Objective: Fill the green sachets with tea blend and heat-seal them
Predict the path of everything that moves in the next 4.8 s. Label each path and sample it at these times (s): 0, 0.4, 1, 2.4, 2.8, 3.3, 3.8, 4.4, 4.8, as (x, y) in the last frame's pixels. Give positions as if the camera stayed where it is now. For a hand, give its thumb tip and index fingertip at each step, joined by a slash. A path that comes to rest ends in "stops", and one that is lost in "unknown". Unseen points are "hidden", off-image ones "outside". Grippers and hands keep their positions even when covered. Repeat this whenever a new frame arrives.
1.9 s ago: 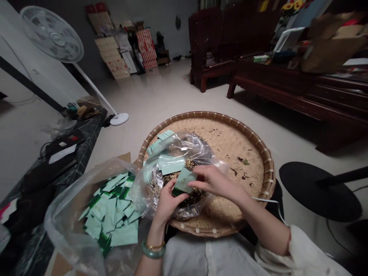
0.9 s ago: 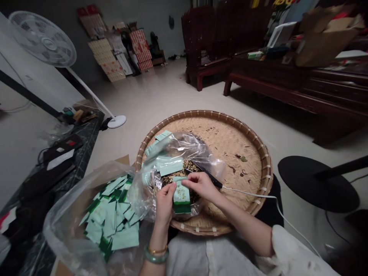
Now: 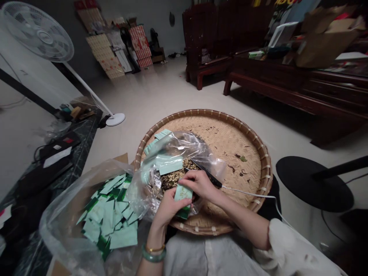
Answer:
green sachet: (183, 200) (179, 189) (182, 191) (180, 187) (182, 190) (182, 189) (115, 189) hidden hidden
green sachet: hidden hidden hidden hidden hidden hidden hidden (164, 165) (175, 180)
black handheld heat sealer: (209, 177) (199, 173) (192, 180) (197, 173) (195, 176) (192, 176) (198, 172) (206, 177) (212, 181)
left hand: (193, 200)/(190, 195) (187, 189)/(183, 185) (191, 192)/(187, 188) (177, 181)/(181, 183) (178, 183)/(183, 186) (178, 183)/(183, 187) (107, 196)/(125, 179) (140, 167)/(135, 157) (172, 183)/(163, 172)
right hand: (180, 178)/(182, 184) (202, 177)/(197, 161) (192, 185)/(185, 177) (192, 175)/(192, 178) (192, 179)/(190, 175) (191, 177)/(189, 178) (199, 176)/(200, 169) (169, 168)/(169, 170) (178, 177)/(175, 174)

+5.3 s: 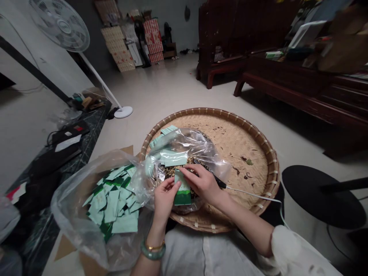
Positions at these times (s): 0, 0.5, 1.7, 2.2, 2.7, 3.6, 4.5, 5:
green sachet: (182, 189) (182, 192) (183, 192) (180, 181) (183, 176) (176, 180) (177, 180) (173, 182)
right hand: (187, 177)/(178, 169) (188, 177)/(182, 175) (189, 178)/(182, 174) (188, 176)/(187, 179) unknown

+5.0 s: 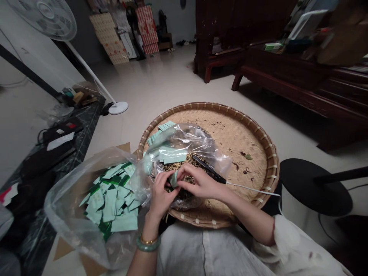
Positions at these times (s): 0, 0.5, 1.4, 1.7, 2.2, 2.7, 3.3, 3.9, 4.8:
green sachet: (173, 179) (169, 180) (165, 182) (165, 182) (166, 181) (176, 179) (175, 181) (173, 187) (167, 184)
left hand: (177, 184)/(176, 172) (170, 186)/(167, 171) (167, 185)/(163, 172) (168, 185)/(164, 172) (168, 185)/(164, 171) (176, 185)/(176, 168) (178, 185)/(177, 169) (175, 189)/(173, 174) (170, 186)/(167, 171)
right hand: (181, 180)/(181, 178) (192, 179)/(184, 175) (180, 188)/(174, 173) (179, 188)/(172, 175) (184, 178)/(179, 174) (186, 175)/(177, 172) unknown

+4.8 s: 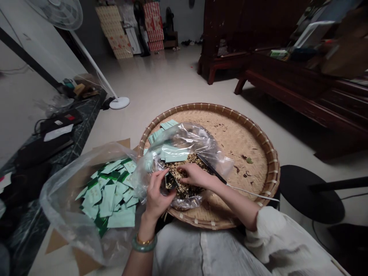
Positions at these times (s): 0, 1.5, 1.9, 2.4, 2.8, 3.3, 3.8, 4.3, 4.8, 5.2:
green sachet: (168, 182) (179, 177) (187, 178) (190, 174) (190, 178) (191, 184) (190, 183) (192, 188) (186, 185) (183, 184)
black handheld heat sealer: (212, 170) (212, 170) (212, 170) (212, 170) (212, 170) (212, 170) (212, 170) (212, 170) (204, 167) (209, 166)
left hand: (171, 185)/(169, 170) (179, 181)/(173, 165) (178, 185)/(177, 172) (179, 181)/(176, 173) (185, 182)/(184, 172) (193, 180)/(191, 174) (190, 177)/(189, 177) (194, 181)/(193, 180) (192, 181)/(190, 180) (189, 181)/(187, 179)
right hand: (182, 180)/(177, 174) (186, 175)/(180, 168) (197, 169)/(191, 163) (199, 167)/(202, 172) (194, 176)/(197, 174) (190, 176)/(195, 179) (190, 174)/(195, 178) (192, 174)/(199, 184) (207, 173)/(201, 156) (208, 172)/(202, 159)

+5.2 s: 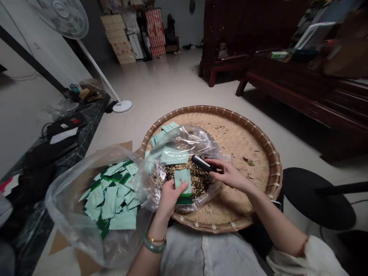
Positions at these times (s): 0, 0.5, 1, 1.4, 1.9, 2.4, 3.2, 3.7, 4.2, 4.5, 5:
green sachet: (183, 186) (187, 190) (184, 186) (186, 190) (185, 189) (186, 190) (188, 197) (124, 166) hidden hidden hidden
green sachet: hidden hidden hidden hidden hidden hidden hidden hidden (168, 153) (177, 170) (187, 190)
black handheld heat sealer: (209, 168) (202, 175) (210, 173) (200, 176) (199, 175) (205, 179) (216, 176) stops
left hand: (190, 183)/(188, 182) (192, 185)/(191, 186) (182, 179)/(185, 187) (184, 180)/(186, 190) (184, 179)/(186, 189) (184, 180)/(188, 185) (189, 185)/(185, 200) (113, 186)/(136, 166) (151, 175)/(153, 167) (167, 175)/(160, 163) (185, 183)/(183, 183)
right hand: (209, 174)/(202, 161) (203, 178)/(196, 171) (206, 176)/(199, 169) (200, 179)/(193, 172) (199, 178)/(193, 171) (202, 179)/(194, 174) (188, 174)/(190, 180) (178, 167)/(176, 162) (172, 158)/(174, 159) (180, 162)/(178, 164) (194, 178)/(183, 169)

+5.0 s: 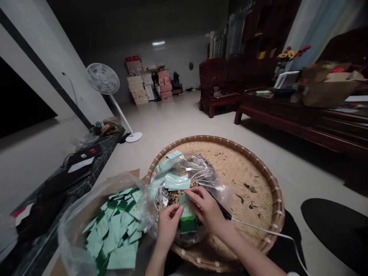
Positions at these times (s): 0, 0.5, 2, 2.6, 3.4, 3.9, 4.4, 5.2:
right hand: (193, 201)/(183, 191) (186, 203)/(179, 198) (188, 204)/(182, 194) (190, 203)/(186, 196) (188, 203)/(183, 195) (190, 206)/(185, 199) stops

